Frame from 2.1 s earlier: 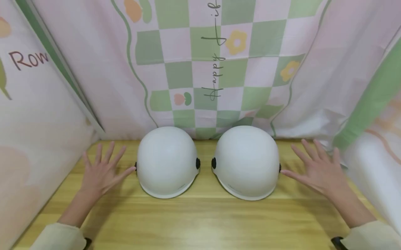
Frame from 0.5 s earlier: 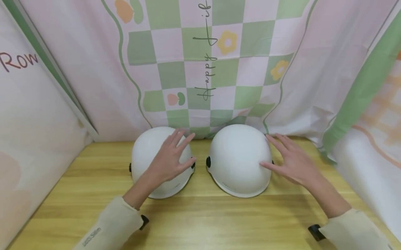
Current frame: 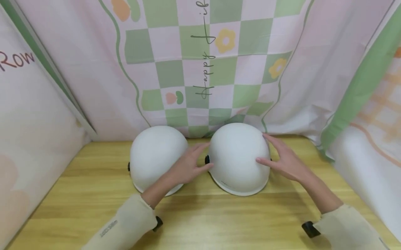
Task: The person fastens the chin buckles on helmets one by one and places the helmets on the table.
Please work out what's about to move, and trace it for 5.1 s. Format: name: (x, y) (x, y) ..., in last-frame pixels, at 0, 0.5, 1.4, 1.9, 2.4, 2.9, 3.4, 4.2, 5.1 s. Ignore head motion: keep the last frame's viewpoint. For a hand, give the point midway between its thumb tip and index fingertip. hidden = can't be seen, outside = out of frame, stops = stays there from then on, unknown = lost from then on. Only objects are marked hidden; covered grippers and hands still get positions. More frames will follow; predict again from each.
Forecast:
white helmet with chin strap: (239, 159) (239, 159) (239, 159) (239, 159) (239, 159) (240, 152) (241, 150) (246, 147) (247, 148)
left hand: (220, 153) (225, 152) (225, 151) (224, 153) (225, 151) (229, 143) (234, 140) (229, 134) (234, 133)
right hand: (269, 146) (272, 146) (272, 147) (272, 147) (272, 148) (277, 147) (274, 145) (280, 141) (279, 143)

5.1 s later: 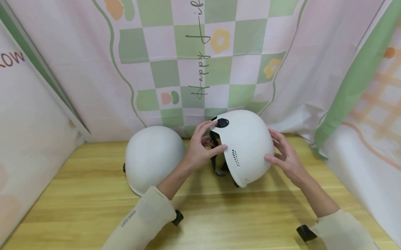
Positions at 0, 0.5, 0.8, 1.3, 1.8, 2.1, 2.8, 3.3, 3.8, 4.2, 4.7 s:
white helmet with chin strap: (242, 147) (241, 148) (240, 150) (240, 150) (246, 151) (247, 150) (251, 149) (250, 150) (248, 154) (246, 154) (244, 155)
left hand: (230, 133) (231, 133) (237, 132) (243, 132) (225, 133) (221, 136) (218, 143) (218, 146) (221, 148) (219, 148) (217, 148)
right hand: (274, 142) (269, 139) (266, 139) (268, 138) (276, 137) (275, 134) (286, 129) (290, 135) (287, 140) (285, 140) (283, 141)

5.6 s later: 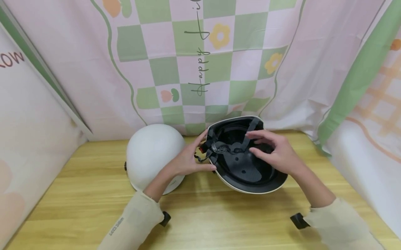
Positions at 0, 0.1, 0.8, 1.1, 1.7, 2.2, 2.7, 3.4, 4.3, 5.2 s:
right hand: (257, 142) (250, 145) (236, 145) (248, 137) (254, 133) (262, 136) (255, 141) (255, 143) (256, 145) (253, 142)

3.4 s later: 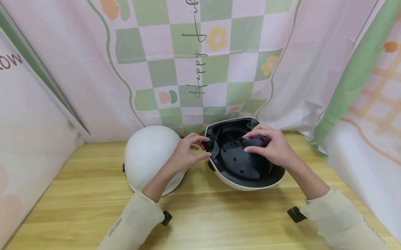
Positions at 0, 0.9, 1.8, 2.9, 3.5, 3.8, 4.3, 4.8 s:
left hand: (219, 147) (220, 145) (223, 144) (226, 130) (230, 136) (232, 138) (232, 141) (232, 142)
right hand: (252, 144) (253, 145) (250, 143) (257, 134) (257, 142) (257, 142) (250, 144) (248, 143)

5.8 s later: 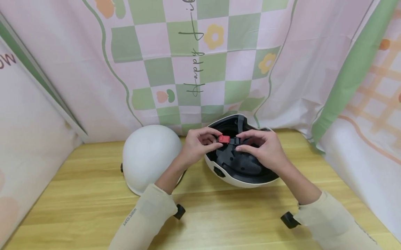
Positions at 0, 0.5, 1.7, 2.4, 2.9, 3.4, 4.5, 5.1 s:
left hand: (230, 141) (231, 142) (231, 145) (232, 146) (232, 146) (227, 146) (220, 144) (216, 138)
right hand: (245, 142) (246, 144) (244, 146) (241, 146) (241, 146) (246, 144) (257, 139) (284, 137)

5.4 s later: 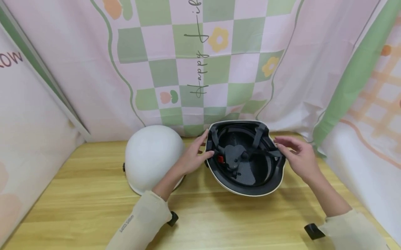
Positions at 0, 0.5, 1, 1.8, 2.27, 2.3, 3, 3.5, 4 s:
white helmet with chin strap: (245, 157) (245, 158) (244, 156) (247, 155) (249, 154) (249, 154) (249, 152) (254, 150) (253, 148)
left hand: (219, 139) (219, 140) (218, 142) (220, 146) (222, 150) (222, 149) (221, 151) (224, 153) (226, 156)
right hand: (284, 142) (282, 143) (284, 148) (288, 150) (291, 148) (291, 148) (292, 144) (297, 142) (295, 139)

